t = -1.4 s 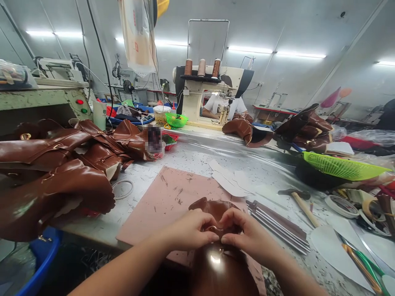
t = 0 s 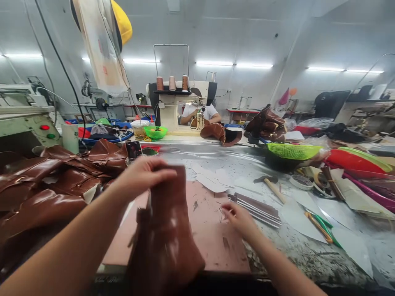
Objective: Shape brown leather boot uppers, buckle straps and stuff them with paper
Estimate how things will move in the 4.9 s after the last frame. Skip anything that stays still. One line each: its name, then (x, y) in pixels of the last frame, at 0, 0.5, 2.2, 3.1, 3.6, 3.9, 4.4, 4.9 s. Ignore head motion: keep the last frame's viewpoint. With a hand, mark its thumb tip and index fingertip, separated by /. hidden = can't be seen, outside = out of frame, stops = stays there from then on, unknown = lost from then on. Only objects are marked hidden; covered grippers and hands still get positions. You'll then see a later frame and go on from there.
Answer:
brown leather boot upper: (167, 234) (196, 215) hidden (198, 219) (195, 219) (197, 221) (197, 220) (201, 217)
narrow brown leather strip: hidden hidden (154, 241) (165, 252) (172, 247) (176, 250) (181, 250) (190, 245)
left hand: (174, 170)/(173, 175) (175, 251)/(177, 258) (127, 254)/(126, 248) (159, 271)/(168, 245) (166, 260)/(167, 250) (172, 266)/(172, 270) (182, 265)/(184, 268) (192, 260)/(192, 259)
right hand: (222, 210)/(218, 210) (242, 200)/(239, 198) unknown

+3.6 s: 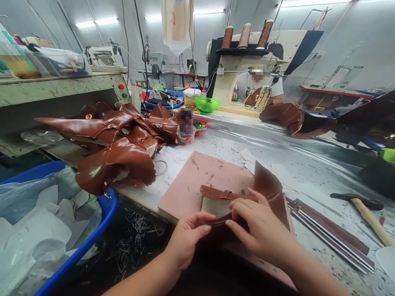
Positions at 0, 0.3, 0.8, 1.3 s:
narrow brown leather strip: (221, 220) (224, 224) (230, 226) (240, 226)
left hand: (215, 229)/(215, 220) (219, 236)/(216, 237) (230, 241)/(230, 242) (240, 241)/(240, 239)
right hand: (231, 221)/(235, 227) (234, 226)/(242, 231) (242, 227)/(246, 236) (250, 226)/(251, 235)

